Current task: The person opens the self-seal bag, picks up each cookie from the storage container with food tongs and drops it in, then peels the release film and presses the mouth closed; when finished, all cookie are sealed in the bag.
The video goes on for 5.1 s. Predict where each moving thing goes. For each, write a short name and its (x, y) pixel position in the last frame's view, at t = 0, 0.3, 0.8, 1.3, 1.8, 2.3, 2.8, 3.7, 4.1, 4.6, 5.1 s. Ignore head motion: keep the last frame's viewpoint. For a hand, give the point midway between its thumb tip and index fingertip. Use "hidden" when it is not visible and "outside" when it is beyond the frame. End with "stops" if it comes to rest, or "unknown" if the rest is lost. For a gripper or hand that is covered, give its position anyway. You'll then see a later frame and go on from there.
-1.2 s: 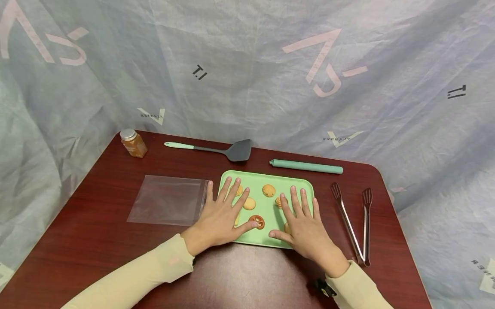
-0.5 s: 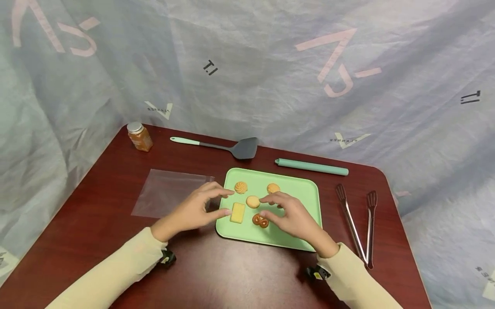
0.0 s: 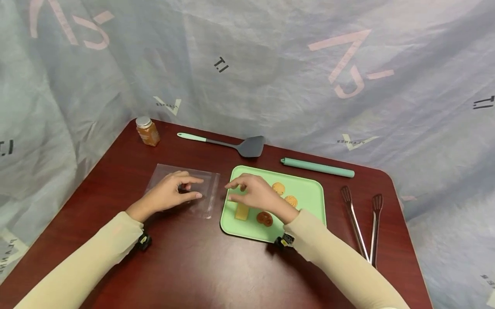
clear plastic self-seal bag: (182, 191) (182, 191) (182, 190) (185, 190) (185, 190) (186, 189) (187, 188) (192, 188) stops
right hand: (228, 194) (218, 194) (213, 194) (216, 199) (217, 200) (218, 200) (219, 200) (296, 192) (341, 206) (368, 216) (365, 223)

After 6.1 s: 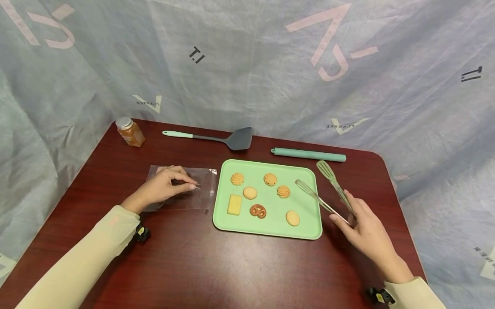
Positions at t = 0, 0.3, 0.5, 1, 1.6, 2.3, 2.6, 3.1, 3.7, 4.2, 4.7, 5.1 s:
metal food tongs: (331, 199) (308, 193) (294, 193) (275, 189) (267, 187) (266, 187) (266, 187) (266, 187) (266, 188) (256, 188) (240, 194) (230, 194)
round golden cookie: (237, 179) (237, 179) (237, 179) (237, 179) (237, 179) (237, 179) (237, 179) (236, 177) (235, 179) (226, 181) (209, 191) (199, 192)
right hand: (341, 206) (319, 200) (305, 199) (282, 193) (274, 189) (273, 189) (273, 189) (273, 189) (273, 190) (265, 192) (249, 198) (237, 197)

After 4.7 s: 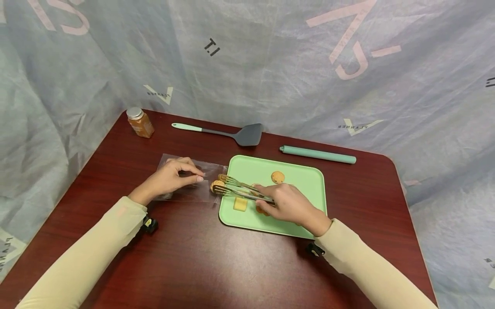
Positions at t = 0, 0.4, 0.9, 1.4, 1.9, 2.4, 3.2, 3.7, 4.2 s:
metal food tongs: (248, 191) (239, 190) (226, 186) (218, 185) (221, 184) (265, 186) (307, 187) stops
round golden cookie: (217, 186) (207, 187) (194, 186) (187, 186) stops
right hand: (257, 195) (245, 194) (234, 188) (228, 186) (229, 185) (275, 191) (318, 192) (315, 193) (313, 193)

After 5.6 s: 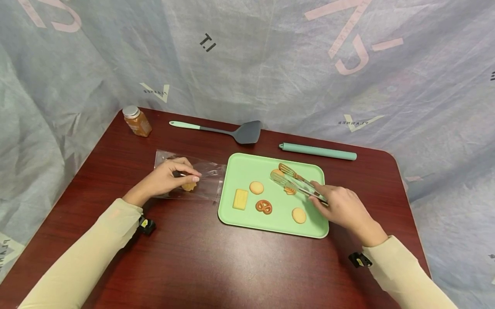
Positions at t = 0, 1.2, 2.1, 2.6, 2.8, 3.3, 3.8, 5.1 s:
metal food tongs: (302, 186) (268, 182) (236, 186) (228, 186) (228, 185) (234, 185) (258, 192) (276, 206)
round golden cookie: (277, 174) (240, 175) (208, 184) stops
right hand: (314, 191) (279, 188) (244, 189) (238, 187) (237, 187) (242, 186) (268, 197) (284, 210)

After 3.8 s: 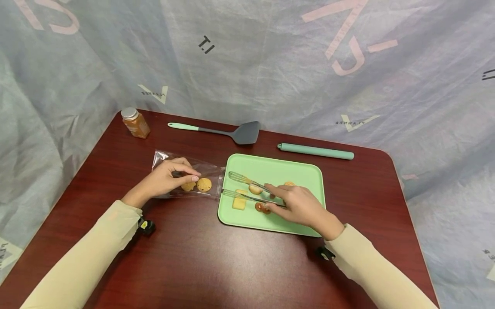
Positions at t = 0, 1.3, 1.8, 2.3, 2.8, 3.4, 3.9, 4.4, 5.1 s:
metal food tongs: (258, 191) (275, 206) (275, 205) (274, 204) (273, 204) (273, 202) (261, 194) (245, 189) (234, 187)
rectangular yellow biscuit: (240, 199) (240, 199) (240, 199) (240, 199) (239, 198) (238, 197) (227, 188) (213, 186) (202, 187)
right hand: (267, 197) (283, 210) (283, 209) (284, 208) (282, 208) (282, 207) (270, 198) (255, 193) (243, 189)

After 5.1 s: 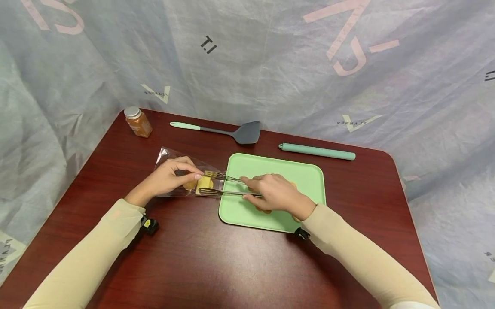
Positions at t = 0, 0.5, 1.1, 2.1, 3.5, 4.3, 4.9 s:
metal food tongs: (235, 186) (229, 187) (220, 185) (233, 185) (328, 202) (322, 198) (321, 198)
rectangular yellow biscuit: (203, 185) (197, 186) (187, 187) (183, 189) stops
right hand: (244, 189) (239, 187) (230, 187) (240, 187) (339, 206) (333, 204) (332, 203)

